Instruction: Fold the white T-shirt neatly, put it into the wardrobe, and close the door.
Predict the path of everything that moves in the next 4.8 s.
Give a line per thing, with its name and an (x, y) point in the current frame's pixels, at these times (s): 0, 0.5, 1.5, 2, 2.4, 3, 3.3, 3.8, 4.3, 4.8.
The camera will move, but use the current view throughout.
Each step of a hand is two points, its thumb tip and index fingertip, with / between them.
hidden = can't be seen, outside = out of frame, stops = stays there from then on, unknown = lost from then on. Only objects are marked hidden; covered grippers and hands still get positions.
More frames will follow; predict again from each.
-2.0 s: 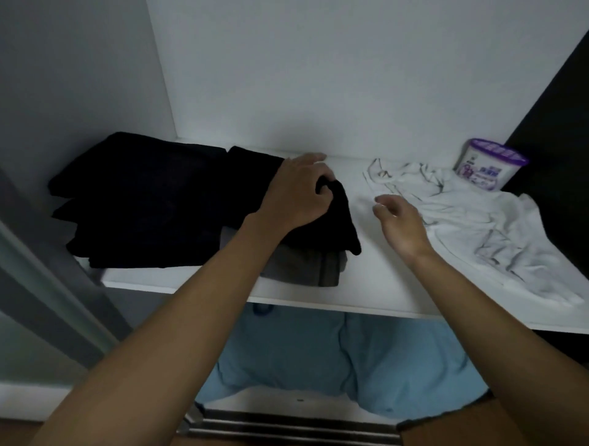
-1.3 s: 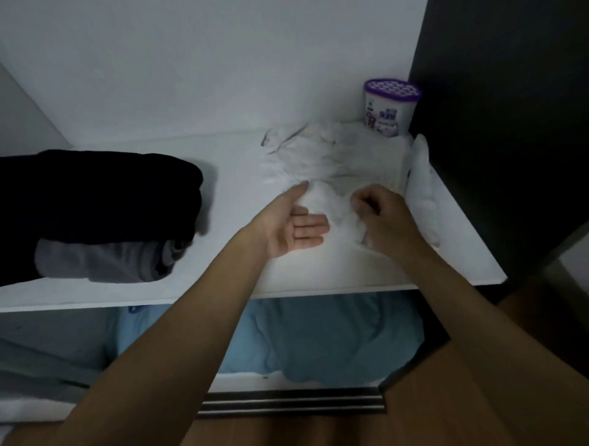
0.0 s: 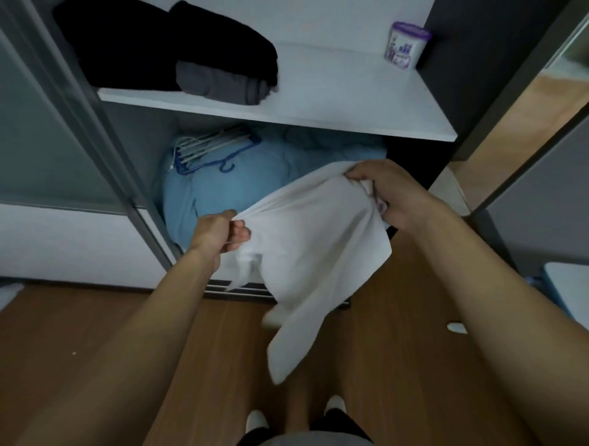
white T-shirt: (313, 244) (342, 267) (376, 245) (367, 281) (358, 276) (362, 301) (348, 288) (344, 294) (361, 321) (376, 316)
left hand: (232, 213)/(242, 223) (259, 179)/(270, 183) (304, 269)/(299, 263) (356, 240)/(374, 242) (320, 263)/(327, 233) (327, 241)/(327, 234) (296, 234)/(289, 231) (278, 247)/(277, 251) (350, 272)/(342, 281) (360, 293)/(364, 285)
right hand: (340, 177)/(344, 181) (403, 142)/(406, 146) (413, 187)/(416, 181) (368, 270)/(366, 231) (366, 253)/(357, 251) (379, 301)/(386, 299) (376, 279)/(372, 278) (382, 290)/(375, 283) (355, 274)/(348, 282) (369, 268)/(367, 283)

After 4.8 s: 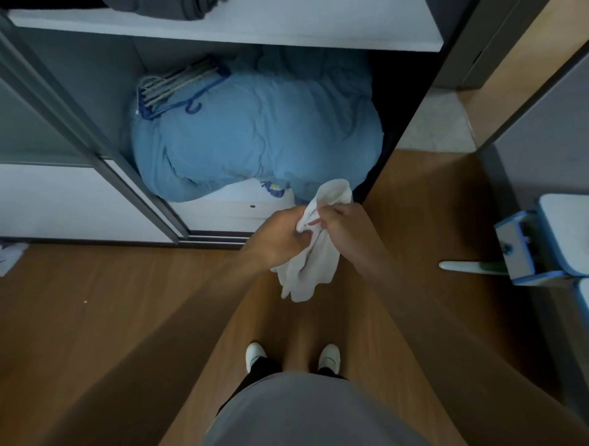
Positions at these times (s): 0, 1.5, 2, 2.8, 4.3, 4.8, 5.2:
white T-shirt: (313, 250) (317, 266) (293, 258) (298, 267) (293, 247) (254, 242) (207, 221)
left hand: (312, 230)/(318, 221) (291, 250)/(289, 241) (231, 221)/(247, 214) (254, 194)/(265, 194) (271, 236)/(276, 229) (225, 209)/(231, 195) (176, 178)/(185, 175)
right hand: (319, 203)/(314, 218) (305, 215)/(314, 217) (316, 240)/(313, 220) (285, 246)/(304, 242) (305, 229)/(307, 231) (295, 222)/(290, 206) (252, 199)/(251, 195)

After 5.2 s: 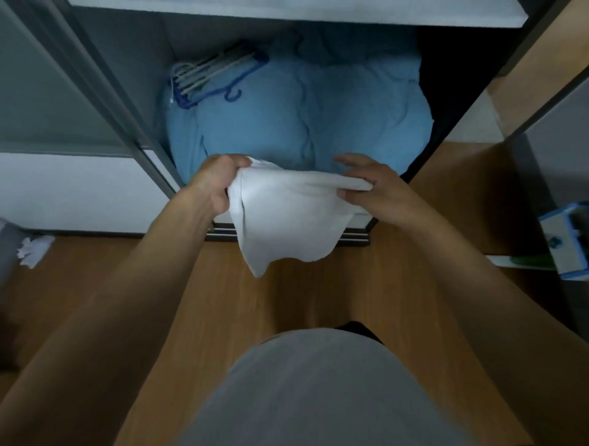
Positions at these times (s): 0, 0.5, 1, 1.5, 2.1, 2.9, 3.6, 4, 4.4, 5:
white T-shirt: (290, 211) (305, 196) (323, 189) (304, 90) outside outside outside outside outside outside
left hand: (252, 165)/(259, 163) (265, 180)/(264, 179) (295, 150)/(294, 153) (263, 93)/(235, 30) outside outside outside outside outside outside
right hand: (338, 188)/(332, 184) (347, 149)/(325, 144) (361, 159)/(343, 165) (335, 78)/(348, 16) outside outside outside outside outside outside

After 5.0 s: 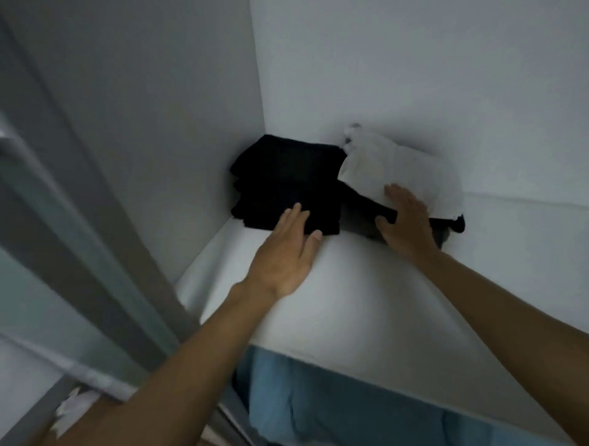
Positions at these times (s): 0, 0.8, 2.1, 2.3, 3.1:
white T-shirt: (400, 173) (402, 193) hidden hidden hidden
folded black and grey clothes stack: (377, 219) (395, 253) hidden hidden hidden
sliding wardrobe door with frosted glass: (92, 248) (123, 257) outside outside outside
left hand: (316, 230)/(305, 208) (188, 333)/(165, 346) outside outside outside
right hand: (378, 216)/(386, 190) (139, 222)/(146, 222) unknown

